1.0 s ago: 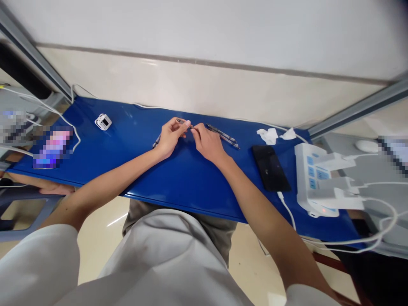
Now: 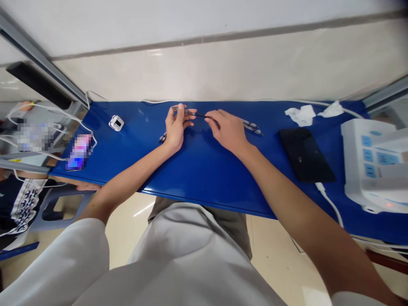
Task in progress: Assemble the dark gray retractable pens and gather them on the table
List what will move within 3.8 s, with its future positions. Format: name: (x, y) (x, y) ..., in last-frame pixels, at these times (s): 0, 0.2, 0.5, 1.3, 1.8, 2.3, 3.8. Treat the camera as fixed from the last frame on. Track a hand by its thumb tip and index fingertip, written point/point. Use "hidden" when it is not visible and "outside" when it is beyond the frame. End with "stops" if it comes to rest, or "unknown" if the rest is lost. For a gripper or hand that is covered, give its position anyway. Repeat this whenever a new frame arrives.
dark gray pen with black refill: (196, 115) (198, 115) (198, 115) (197, 116) (199, 115) (198, 114) (207, 120)
left hand: (183, 99)/(186, 106) (186, 100)/(189, 106) (187, 100)/(190, 107) (184, 103)/(189, 108) (198, 108)/(196, 111) (195, 105)/(194, 109) (209, 118)/(204, 118)

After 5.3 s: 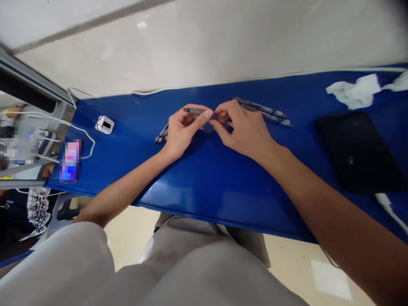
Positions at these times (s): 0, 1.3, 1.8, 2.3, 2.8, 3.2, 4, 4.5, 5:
dark gray pen with black refill: (211, 115) (207, 114) (201, 112) (197, 113) (200, 113) (203, 113) (193, 111) (191, 118) (195, 122)
dark gray pen with red refill: (269, 116) (269, 116) (269, 116) (269, 116) (269, 116) (269, 116) (269, 116) (279, 120) hidden
dark gray retractable pen: (260, 107) (260, 107) (260, 107) (260, 107) (260, 107) (260, 107) (260, 107) (276, 113) (280, 109)
left hand: (213, 112)/(208, 112) (208, 108)/(206, 110) (193, 95)/(202, 108) (191, 98)/(207, 110) (197, 100)/(211, 111) (203, 104)/(213, 107) (203, 103)/(202, 92) (202, 113)/(208, 105) (202, 119)/(208, 112)
right hand: (212, 121)/(212, 112) (216, 118)/(212, 120) (206, 134)/(202, 121) (201, 145)/(191, 140) (201, 146)/(191, 140) (201, 145)/(192, 143) (197, 150)/(190, 135) (220, 115)/(226, 99) (229, 111)/(230, 100)

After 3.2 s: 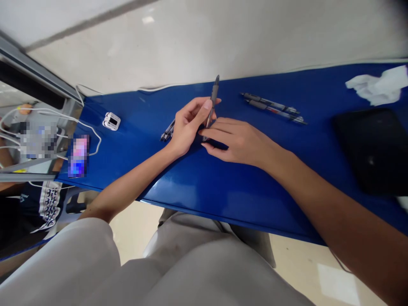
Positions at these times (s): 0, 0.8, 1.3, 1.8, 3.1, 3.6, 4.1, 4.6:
dark gray pen with black refill: (211, 109) (200, 107) (198, 115) (201, 119) (197, 108) (198, 118) (199, 126) (202, 127)
dark gray pen with red refill: (275, 111) (275, 111) (293, 116) hidden (252, 101) (225, 120) (214, 137) (215, 141)
dark gray retractable pen: (270, 103) (270, 103) (290, 109) (293, 105) (272, 96) stops
left hand: (212, 99)/(221, 102) (211, 99)/(210, 87) (210, 110)/(216, 101) (208, 116)/(215, 109) (211, 104)/(215, 92) (220, 113)/(224, 105) (203, 96)/(207, 90) (204, 95)/(206, 92)
right hand: (207, 142)/(198, 140) (204, 147)/(196, 132) (228, 111)/(234, 95) (237, 107)/(238, 96) (227, 110)/(231, 79) (218, 120)/(216, 112) (199, 150)/(201, 136) (202, 149)/(199, 138)

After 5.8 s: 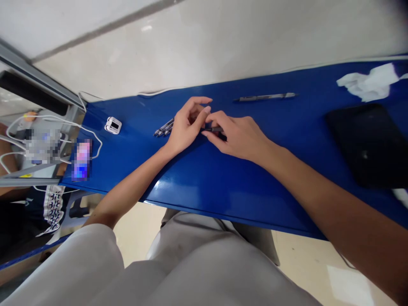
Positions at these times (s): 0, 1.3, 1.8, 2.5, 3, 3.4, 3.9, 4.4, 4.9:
dark gray pen with red refill: (217, 130) (222, 115) (225, 110) (216, 117) (220, 113) stops
left hand: (210, 108)/(213, 99) (212, 117)/(214, 116) (218, 118)/(221, 107) (203, 106)/(210, 106) (206, 106)/(215, 99) (209, 107)/(212, 108) (210, 107)/(210, 104) stops
right hand: (207, 132)/(207, 121) (216, 117)/(212, 104) (221, 113)/(218, 100) (211, 121)/(214, 119) (216, 116)/(215, 116) (214, 118)/(211, 113) (213, 118)/(217, 121) stops

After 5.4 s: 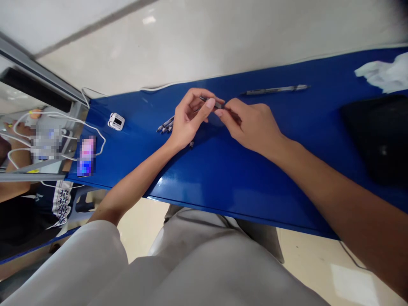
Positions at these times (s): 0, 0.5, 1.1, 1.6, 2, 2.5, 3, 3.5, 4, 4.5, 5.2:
dark gray pen with red refill: (223, 107) (223, 108) (223, 108) (223, 109) (223, 107) (217, 104) (212, 104) (212, 104) (217, 106) (220, 106) (221, 107)
left hand: (214, 104)/(214, 97) (214, 98)/(209, 105) (215, 103)/(216, 101) (215, 99)/(210, 107) (214, 100)/(217, 98) (202, 89)/(203, 96) (191, 83)/(193, 92) (188, 84)/(194, 91) (206, 92)/(206, 95) (213, 95)/(211, 99) (214, 95)/(212, 99)

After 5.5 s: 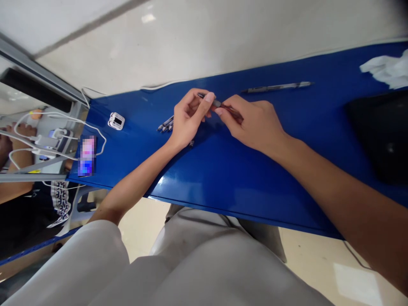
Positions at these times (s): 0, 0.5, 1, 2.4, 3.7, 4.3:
dark gray pen with red refill: (222, 105) (222, 105) (222, 103) (220, 103) (215, 99) (217, 100)
left hand: (215, 92)/(213, 98) (215, 95)/(215, 99) (215, 93)/(213, 99) (210, 89)/(209, 103) (199, 90)/(200, 89) (209, 91)/(210, 91)

